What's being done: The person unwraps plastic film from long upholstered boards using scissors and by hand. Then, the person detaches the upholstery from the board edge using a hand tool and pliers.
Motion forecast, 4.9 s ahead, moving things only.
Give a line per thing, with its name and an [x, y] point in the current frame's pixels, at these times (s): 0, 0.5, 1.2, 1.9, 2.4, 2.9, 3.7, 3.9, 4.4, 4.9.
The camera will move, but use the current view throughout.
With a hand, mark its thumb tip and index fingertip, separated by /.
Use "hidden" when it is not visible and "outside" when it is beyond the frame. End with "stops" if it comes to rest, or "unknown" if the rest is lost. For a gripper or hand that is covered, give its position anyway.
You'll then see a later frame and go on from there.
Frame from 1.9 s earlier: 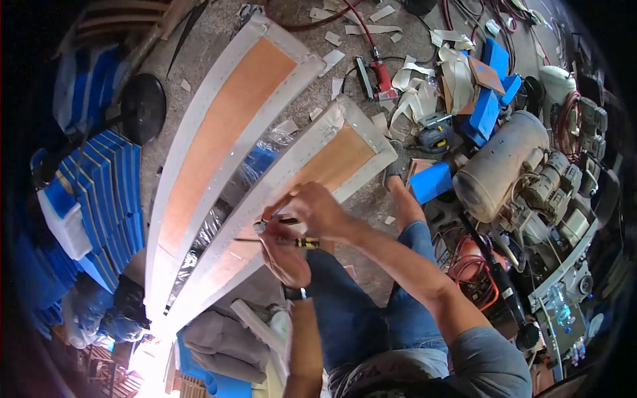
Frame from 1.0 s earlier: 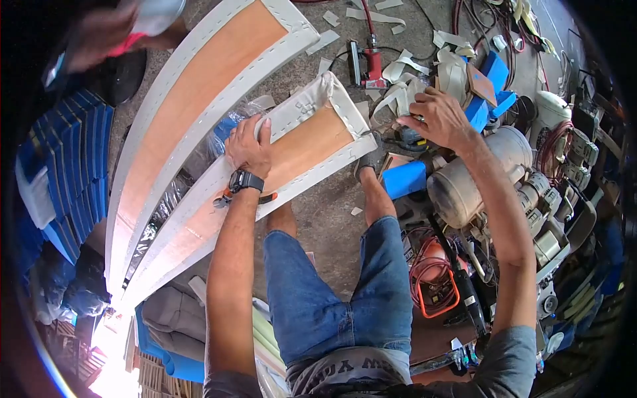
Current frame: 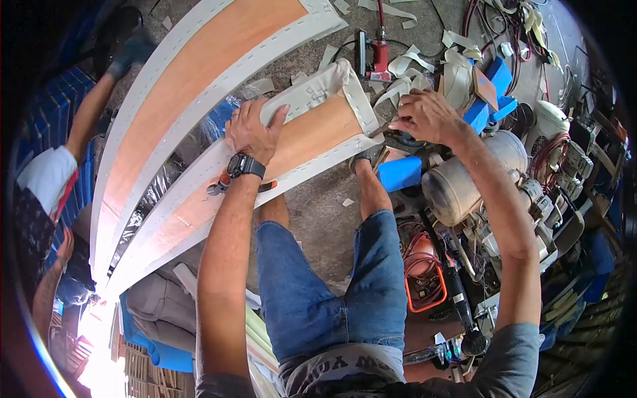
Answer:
screwdriver with yellow and black handle: [392, 125] [386, 147] [374, 153] [350, 157] [354, 158] [324, 182] [318, 177] [311, 175] [339, 123] [373, 67]
long curved wooden board with white upholstery: [249, 169] [247, 170] [236, 175] [231, 180] [228, 181] [228, 186] [223, 181] [231, 175] [228, 178] [224, 172]
left hand: [286, 111]/[265, 101] [288, 110]/[266, 101] [287, 109]/[266, 101] [288, 110]/[266, 103] [287, 110]/[266, 103] [288, 110]/[266, 103] [286, 109]/[265, 103] [287, 108]/[266, 102] [280, 108]/[266, 101] [256, 108]/[253, 112]
right hand: [396, 127]/[410, 118] [389, 150]/[406, 147] [372, 148]/[383, 143] [353, 160]/[363, 156] [354, 155]/[365, 150] [335, 182]/[350, 176] [325, 177]/[340, 174] [320, 178]/[334, 173] [375, 171]/[382, 183] [369, 74]/[384, 71]

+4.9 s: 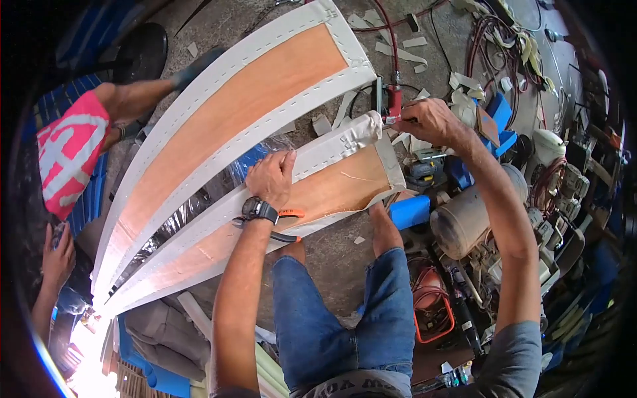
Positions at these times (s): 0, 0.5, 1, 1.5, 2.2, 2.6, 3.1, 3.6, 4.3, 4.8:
screwdriver with yellow and black handle: [400, 120] [394, 122] [383, 140] [389, 124] [382, 116] [385, 124] [370, 144] [380, 122] [373, 135] [369, 156]
long curved wooden board with white upholstery: [259, 211] [253, 210] [256, 210] [251, 209] [250, 215] [233, 227] [232, 230] stops
right hand: [398, 128]/[409, 124] [393, 131]/[406, 129] [390, 143]/[407, 142] [388, 131]/[408, 133] [382, 126]/[387, 118] [380, 130]/[391, 129] [370, 145]/[403, 154] [373, 124]/[383, 119] [372, 136]/[393, 135] [362, 167]/[389, 169]

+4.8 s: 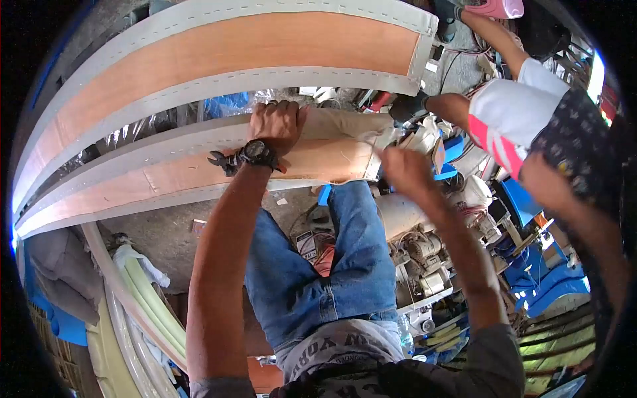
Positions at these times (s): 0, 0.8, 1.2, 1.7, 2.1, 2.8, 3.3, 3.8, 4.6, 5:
screwdriver with yellow and black handle: [378, 150] [382, 141] [380, 140] [382, 136] [363, 145] [359, 147] [365, 138] [360, 138] [358, 149] [353, 126]
long curved wooden board with white upholstery: [207, 168] [200, 165] [197, 165] [194, 167] stops
left hand: [304, 109]/[291, 113] [279, 105]/[265, 117] [270, 104]/[258, 119] [269, 104]/[258, 117] stops
right hand: [372, 157]/[387, 168] [379, 143]/[390, 145] [379, 141]/[390, 141] [377, 138]/[386, 139] [364, 151]/[378, 159] [357, 157]/[364, 155] [366, 142]/[374, 140] [359, 143]/[369, 144] [355, 158]/[373, 159] [350, 127]/[367, 124]

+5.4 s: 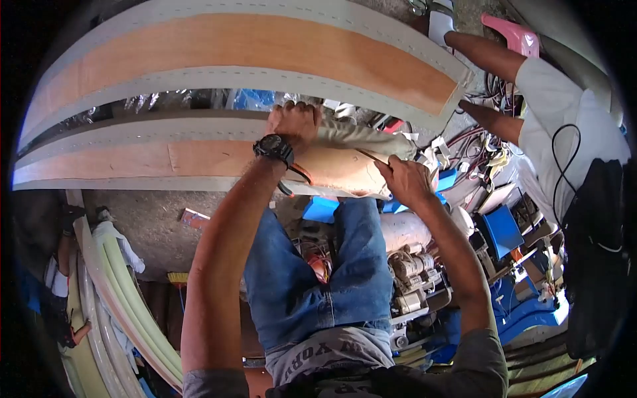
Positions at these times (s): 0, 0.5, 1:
screwdriver with yellow and black handle: [378, 160] [360, 169] [348, 179]
left hand: [319, 112]/[304, 117] [300, 107]/[284, 117] [301, 106]/[284, 117]
right hand: [378, 166]/[391, 170] [360, 173]/[377, 178] [350, 182]/[364, 191]

